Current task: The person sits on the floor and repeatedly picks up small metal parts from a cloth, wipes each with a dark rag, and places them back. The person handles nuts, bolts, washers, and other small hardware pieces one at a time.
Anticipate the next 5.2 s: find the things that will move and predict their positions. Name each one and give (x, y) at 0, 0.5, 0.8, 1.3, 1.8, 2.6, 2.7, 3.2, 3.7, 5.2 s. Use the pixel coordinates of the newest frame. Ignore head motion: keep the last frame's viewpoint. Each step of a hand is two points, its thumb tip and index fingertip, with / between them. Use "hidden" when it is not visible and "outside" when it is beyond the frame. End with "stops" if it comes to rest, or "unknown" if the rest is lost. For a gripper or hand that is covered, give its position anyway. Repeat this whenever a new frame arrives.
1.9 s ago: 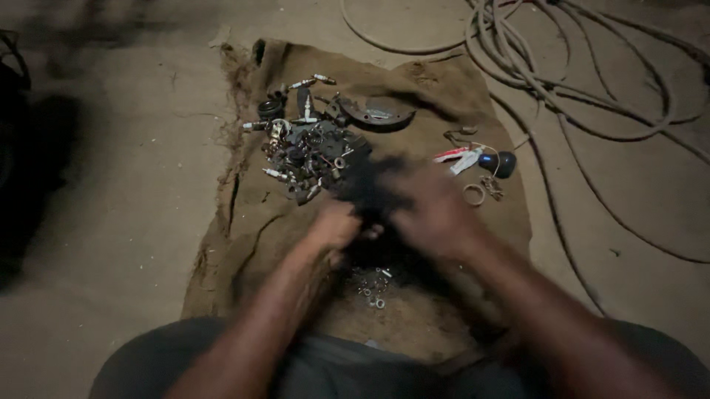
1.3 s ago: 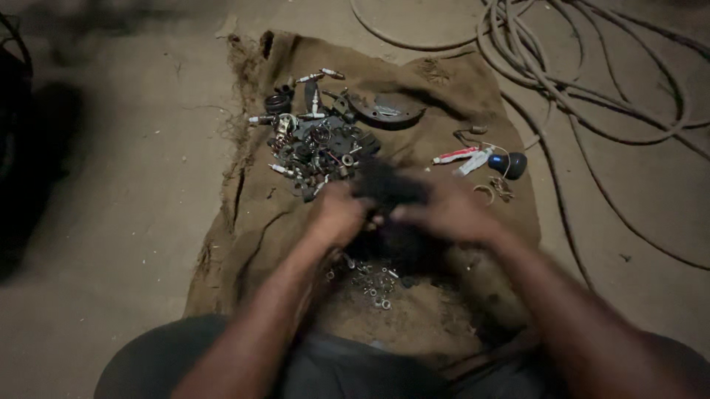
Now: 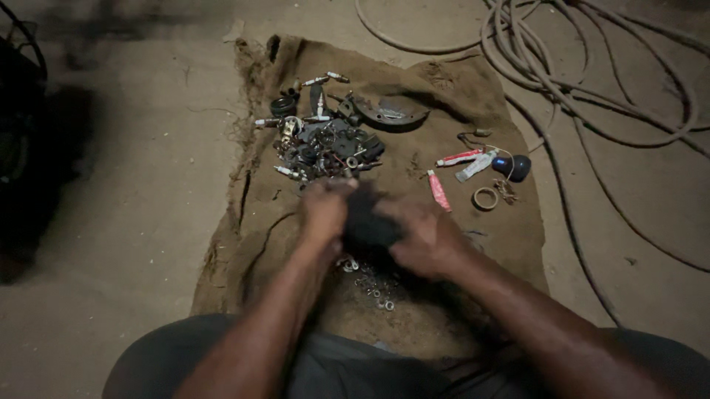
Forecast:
dark rag: (372, 222) (426, 204) (417, 223) (426, 212) (406, 214) (405, 198) (404, 197) (441, 185) (464, 181) (387, 204)
thin metal bolt: (389, 187) (379, 179) (395, 190) hidden hidden hidden hidden (391, 184) (350, 168) hidden
left hand: (349, 183)/(351, 183) (371, 186)/(383, 175) (401, 210)/(405, 176) (395, 202)/(382, 169) (399, 222)/(399, 201) (391, 203)/(399, 185) (390, 192)/(397, 182) (380, 181)/(384, 175) (348, 167)/(348, 168) (378, 202)/(378, 202)
right hand: (398, 242)/(383, 207) (427, 176)/(425, 176) (403, 201)/(402, 202) (419, 184)/(415, 183) (414, 202)/(406, 188) (412, 206)/(412, 179) (411, 200)/(413, 171) (437, 172)/(437, 142) (460, 179)/(458, 150) (415, 212)/(405, 176)

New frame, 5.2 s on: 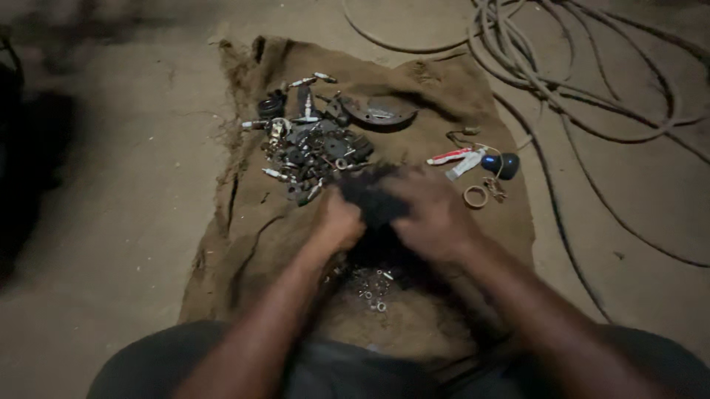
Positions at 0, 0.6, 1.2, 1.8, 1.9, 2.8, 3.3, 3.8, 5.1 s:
dark rag: (377, 205) (393, 221) (420, 208) (402, 212) (406, 212) (486, 152) (477, 155) (464, 169) (387, 226)
small dark metal part: hidden hidden (384, 216) (389, 205) (383, 197) (336, 189) hidden hidden hidden
left hand: (369, 203)/(369, 202) (374, 204)/(374, 187) (378, 209)/(381, 195) (391, 208)/(385, 195) (388, 203)/(386, 194) (339, 204)/(337, 196) (365, 237)/(365, 225) (352, 209)/(357, 203) (374, 226)/(366, 211)
right hand: (405, 212)/(394, 176) (397, 200)/(392, 183) (416, 187)/(416, 185) (405, 196)/(408, 170) (406, 192)/(406, 169) (493, 128)/(496, 109) (481, 134)/(484, 114) (459, 146)/(457, 123) (393, 217)/(388, 185)

